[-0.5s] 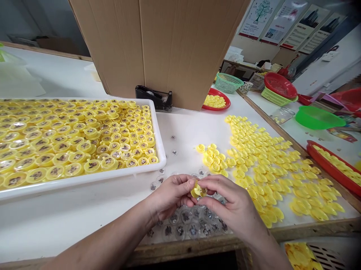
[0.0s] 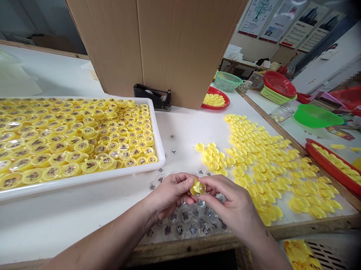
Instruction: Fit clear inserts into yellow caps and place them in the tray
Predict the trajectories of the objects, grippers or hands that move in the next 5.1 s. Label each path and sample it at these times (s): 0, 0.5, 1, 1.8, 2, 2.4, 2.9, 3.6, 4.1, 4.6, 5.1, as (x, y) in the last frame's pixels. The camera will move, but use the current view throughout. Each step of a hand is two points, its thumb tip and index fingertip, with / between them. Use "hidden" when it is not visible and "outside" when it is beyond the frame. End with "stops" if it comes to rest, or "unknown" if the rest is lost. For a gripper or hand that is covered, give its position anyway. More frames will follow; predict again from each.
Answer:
yellow plastic cap: (196, 187) (196, 187) (197, 189) (196, 184) (197, 181) (194, 182) (189, 188) (94, 149) (93, 147) hidden hidden
clear printed insert: (201, 188) (201, 187) (201, 189) (198, 188) (197, 185) (194, 186) (191, 187) (94, 149) (93, 147) hidden hidden
clear printed insert: hidden hidden hidden hidden hidden hidden hidden hidden hidden (196, 180) (217, 175)
left hand: (198, 179)/(201, 185) (198, 179)/(201, 185) (200, 181)/(202, 186) (205, 188)/(199, 187) (204, 190)/(198, 182) (202, 190)/(194, 187) (192, 200)/(196, 180) (92, 153)/(106, 148) (95, 145)/(106, 146) (192, 169)/(196, 164) (209, 164)/(208, 157)
right hand: (205, 192)/(198, 181) (202, 192)/(200, 181) (205, 193)/(198, 183) (202, 190)/(197, 182) (202, 189)/(203, 177) (199, 186)/(196, 184) (194, 181)/(190, 178) (201, 174)/(199, 167) (201, 173)/(198, 173) (198, 178)/(196, 180) (220, 174)/(220, 180)

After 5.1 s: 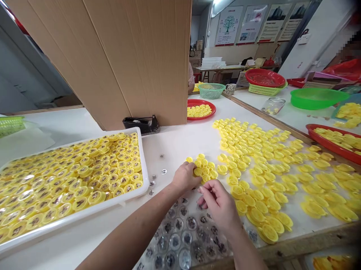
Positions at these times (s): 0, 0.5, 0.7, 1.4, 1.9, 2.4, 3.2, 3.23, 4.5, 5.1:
yellow plastic cap: (197, 173) (184, 184) (182, 199) (172, 205) (172, 205) (172, 209) (172, 210) (172, 210) (174, 202) (177, 200)
clear printed insert: (200, 190) (195, 188) (187, 193) (176, 207) (175, 206) (176, 209) (177, 211) (177, 211) (176, 206) (178, 205)
left hand: (198, 178)/(197, 170) (190, 192)/(184, 185) (188, 207)/(184, 199) (170, 190)/(175, 196) (170, 192)/(181, 197) (170, 204)/(180, 201) (169, 206)/(179, 202) (169, 206)/(179, 202) (180, 213)/(181, 201) (179, 210)/(180, 196)
right hand: (202, 188)/(204, 194) (200, 187)/(199, 185) (192, 194)/(186, 190) (180, 212)/(172, 200) (182, 211)/(173, 202) (183, 213)/(172, 203) (184, 216)/(174, 204) (184, 216)/(174, 204) (181, 210)/(182, 197) (186, 210)/(182, 199)

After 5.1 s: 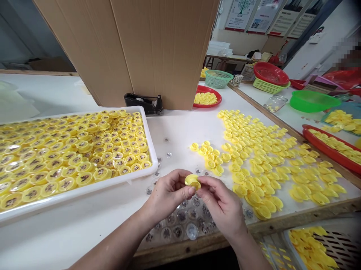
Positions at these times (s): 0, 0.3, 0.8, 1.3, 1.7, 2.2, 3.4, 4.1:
yellow plastic cap: (192, 181) (188, 180) (194, 186) (193, 190) (190, 185) (193, 183) (196, 187) (192, 186)
left hand: (197, 189)/(194, 177) (197, 185)/(193, 177) (193, 182)/(196, 179) (195, 185)/(195, 183) (199, 191)/(198, 183) (197, 189)/(195, 184) (196, 186)/(199, 177) (200, 196)/(199, 180)

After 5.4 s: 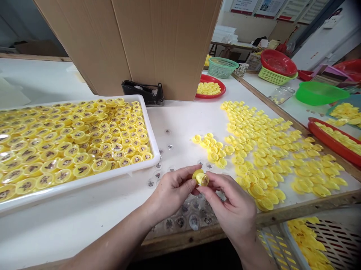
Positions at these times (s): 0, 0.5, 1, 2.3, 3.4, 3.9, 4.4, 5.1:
yellow plastic cap: (200, 178) (201, 181) (197, 178) (202, 180) (197, 177) (182, 177) (131, 143) (200, 179)
clear printed insert: (204, 180) (204, 182) (199, 183) (203, 179) (199, 177) (166, 161) (132, 143) (198, 179)
left hand: (201, 181)/(203, 168) (203, 188)/(205, 170) (202, 182)/(201, 173) (198, 176)/(204, 169) (208, 192)/(204, 165) (179, 181)/(184, 168) (128, 148)/(132, 138) (204, 189)/(201, 178)
right hand: (204, 186)/(205, 175) (209, 185)/(206, 176) (203, 186)/(207, 171) (210, 175)/(203, 174) unknown

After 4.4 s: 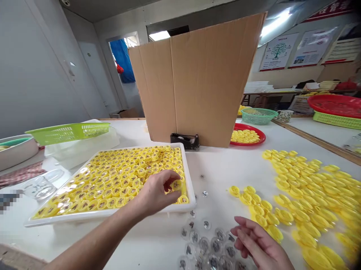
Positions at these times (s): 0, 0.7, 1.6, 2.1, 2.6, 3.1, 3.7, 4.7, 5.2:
yellow plastic cap: (177, 185) (238, 243) (235, 243) (236, 244) (235, 245) (236, 242) (212, 244) (219, 235) (222, 239)
clear printed insert: (177, 185) (235, 242) (231, 241) (208, 180) (204, 181) (201, 183) stops
clear printed insert: (205, 194) (205, 194) (205, 194) (205, 194) (214, 185) stops
clear printed insert: hidden hidden hidden hidden hidden hidden (198, 202) (226, 230) (226, 241)
left hand: (175, 190)/(178, 181) (245, 259)/(240, 242) (243, 260)/(243, 242) (208, 183)/(206, 185) (207, 195)/(209, 186) (241, 264)/(242, 232) (220, 262)/(216, 237) (224, 249)/(223, 233) (229, 251)/(227, 236)

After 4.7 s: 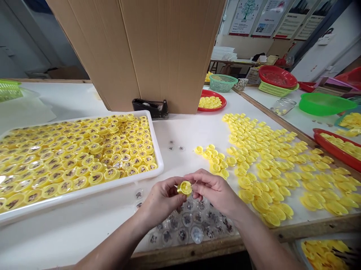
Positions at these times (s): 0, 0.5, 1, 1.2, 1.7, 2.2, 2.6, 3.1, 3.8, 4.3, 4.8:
clear printed insert: (191, 182) (191, 190) (186, 190) (187, 192) (184, 193) (186, 191) (183, 191) (187, 191) (191, 189) (183, 193) (183, 195)
left hand: (189, 196)/(189, 184) (192, 197)/(191, 186) (184, 190)/(187, 181) (185, 190)/(188, 183) (186, 190)/(190, 185) (182, 190)/(186, 182) (186, 190)/(184, 181) (186, 193)/(186, 186) (191, 198)/(191, 184) (188, 194)/(188, 185) (187, 192)/(185, 193)
right hand: (192, 186)/(186, 179) (189, 196)/(186, 186) (188, 195)/(182, 186) (188, 195)/(182, 187) (187, 194)/(182, 191) (187, 192)/(184, 187) (187, 192)/(182, 188) (189, 194)/(190, 189) (196, 189)/(192, 186) (187, 194)/(188, 188) unknown

